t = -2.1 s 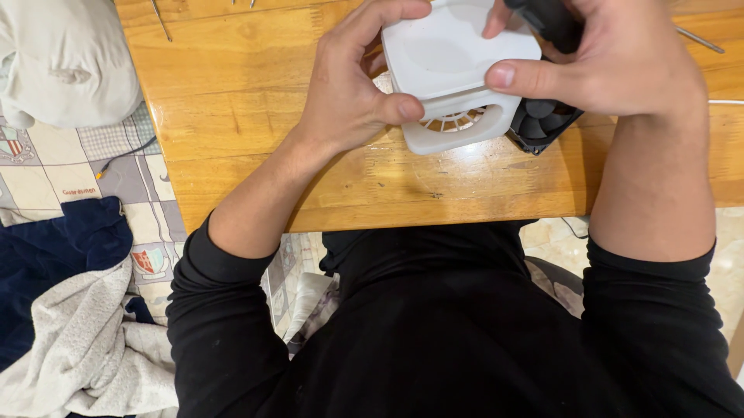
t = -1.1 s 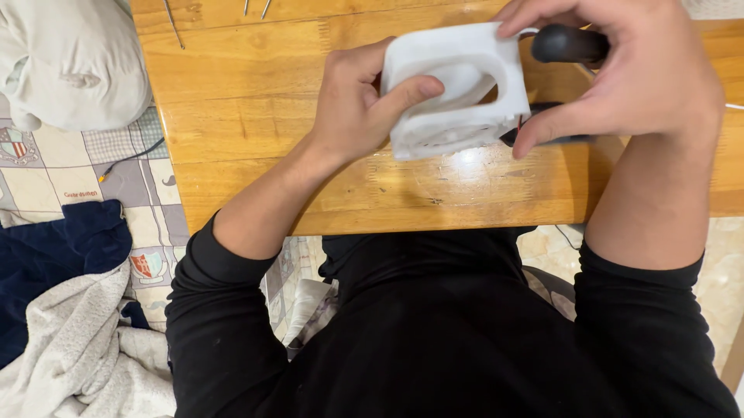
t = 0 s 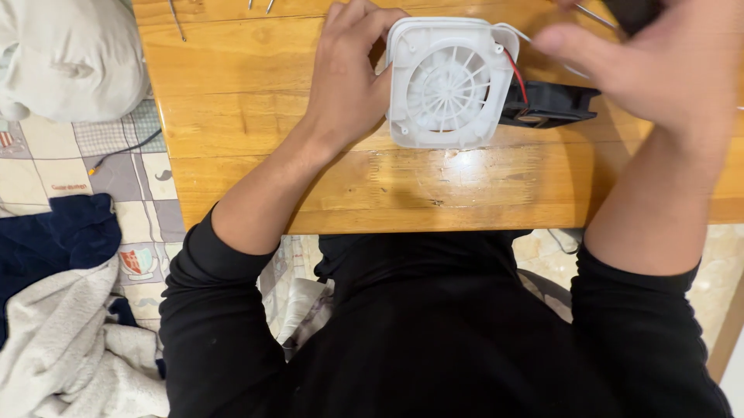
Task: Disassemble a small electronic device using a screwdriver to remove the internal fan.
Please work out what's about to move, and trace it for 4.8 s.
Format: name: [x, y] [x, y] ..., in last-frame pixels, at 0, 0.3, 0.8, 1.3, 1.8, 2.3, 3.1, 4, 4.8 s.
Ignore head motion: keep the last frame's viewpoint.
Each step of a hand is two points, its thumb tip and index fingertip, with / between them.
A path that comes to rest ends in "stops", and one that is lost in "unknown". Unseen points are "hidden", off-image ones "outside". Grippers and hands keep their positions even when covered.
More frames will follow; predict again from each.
white plastic device housing: [449, 84] [446, 72] [447, 79] [466, 105] stops
black square cooling fan: [546, 104] [544, 93] [562, 123] [515, 101] [477, 73] [463, 69] [450, 73] [453, 89] [467, 103]
black-handled screwdriver: [631, 12] [604, 64] [670, 45] [617, 23] [609, 21] [569, 15] [565, 26] [554, 34] [553, 31]
left hand: [415, 46]/[412, 32] [423, 43]/[407, 37] [405, 45]/[401, 51] [471, 155]/[481, 99] [449, 96]/[421, 13] [475, 135]/[442, 30] [484, 136]/[417, 99] [479, 152]/[452, 57] [486, 164]/[457, 65]
right hand: [539, 41]/[586, 25] [549, 110]/[568, 54] [577, 75]/[595, 56] [550, 56]/[537, 46] [523, 60]/[522, 1] [508, 23]/[513, 11] [516, 55]/[520, 48] [520, 58]/[512, 51] [522, 59]/[512, 59]

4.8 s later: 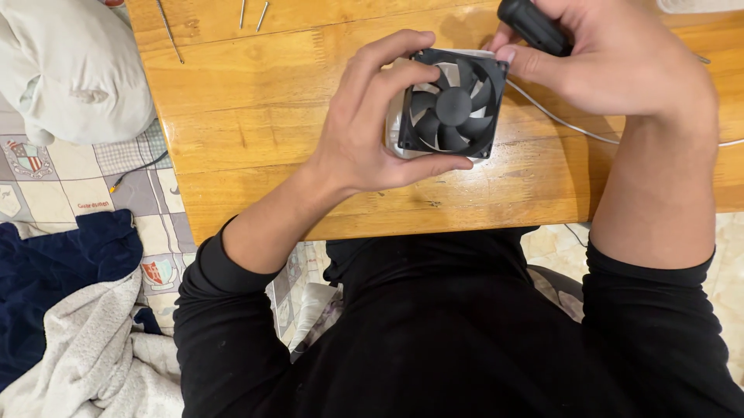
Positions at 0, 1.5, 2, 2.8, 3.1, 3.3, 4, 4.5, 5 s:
white plastic device housing: [444, 109] [440, 108] [438, 106] [436, 103] [435, 102] [433, 107] [434, 101] [433, 95] [435, 92]
black square cooling fan: [452, 104] [446, 100] [443, 99] [441, 98] [437, 96] [432, 102] [441, 99] stops
black-handled screwdriver: [535, 26] [537, 35] [535, 33] [534, 35] [534, 35] [529, 43] [540, 40] [531, 45] [545, 44]
left hand: [471, 164]/[431, 69] [437, 143]/[431, 69] [434, 144]/[426, 70] [421, 135]/[424, 72] [393, 131]/[424, 60] [379, 125]/[429, 55] [390, 89]/[423, 40] [380, 89]/[421, 46] [440, 147]/[438, 49]
right hand: [505, 56]/[496, 56] [506, 58]/[505, 62] [506, 56]/[504, 62] [504, 56]/[502, 58] [503, 61]/[498, 61] [498, 79]/[491, 73] [502, 102]/[499, 75] [495, 121]/[494, 80] [503, 98]/[496, 58]

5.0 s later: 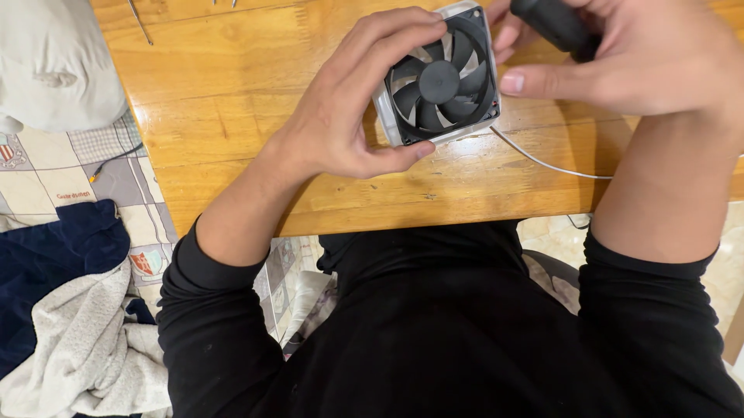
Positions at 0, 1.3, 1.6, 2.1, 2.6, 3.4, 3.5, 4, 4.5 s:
white plastic device housing: [435, 84] [425, 102] [425, 102] [425, 102] [425, 102] [424, 92] [423, 92] [431, 96] [428, 87]
black-handled screwdriver: [556, 26] outside outside [595, 102] [591, 114] [531, 82] [532, 75] [531, 85] [530, 91]
white vented cover: hidden hidden hidden [376, 10] outside [440, 66] [438, 68] [445, 76] [448, 76]
left hand: [438, 142]/[438, 33] [316, 21]/outside [330, 22]/outside [431, 40]/outside [473, 107]/outside [445, 148]/[360, 39] [443, 148]/[359, 35] [446, 161]/[365, 36] [444, 158]/[379, 30]
right hand: [507, 86]/[501, 40] [510, 15]/[549, 3] outside [505, 69]/[534, 10] [464, 146]/outside [464, 140]/[485, 6] [467, 143]/[486, 12] [477, 131]/[501, 27] [471, 135]/[513, 29]

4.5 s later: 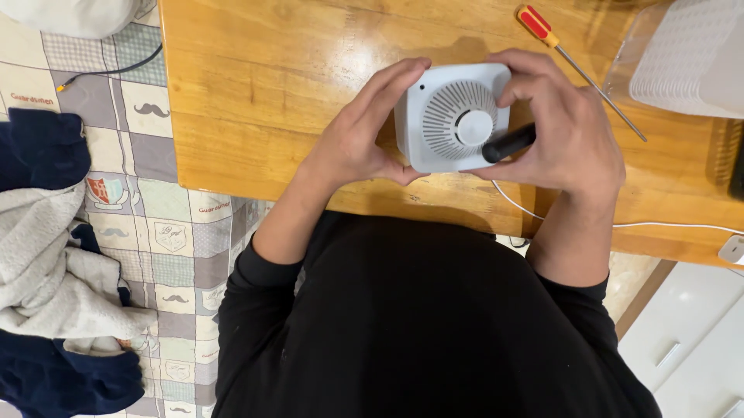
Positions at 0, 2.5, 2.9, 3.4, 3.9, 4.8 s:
black-handled screwdriver: [509, 144] hidden [615, 92] [568, 87] [549, 92] [481, 87]
long silver screw: hidden hidden [434, 64] [431, 75] [430, 77] [426, 80]
left hand: [437, 172]/[421, 71] [389, 11]/[418, 16] [419, 54]/[428, 56] [422, 66]/[427, 73] [423, 72]/[426, 81] [426, 81]/[426, 79]

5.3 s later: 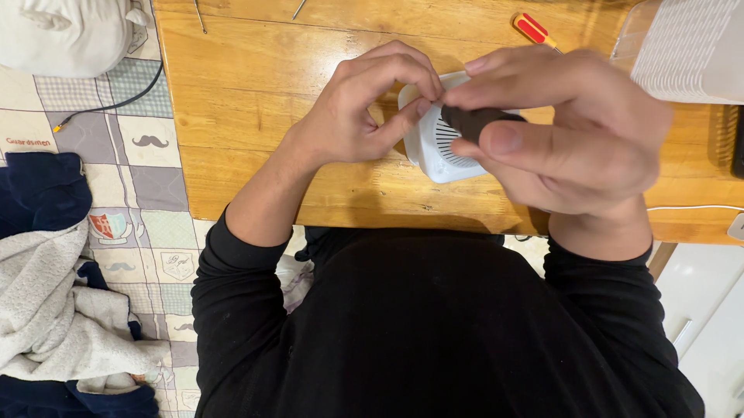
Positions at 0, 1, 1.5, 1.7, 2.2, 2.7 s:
black-handled screwdriver: [477, 121] [482, 107] [482, 101] [485, 99] [485, 113] [482, 114]
right hand: [454, 142]/[490, 126] [446, 137]/[496, 94] [467, 125]/[504, 83] [455, 124]/[515, 81] [445, 148]/[501, 119] [463, 131]/[505, 110]

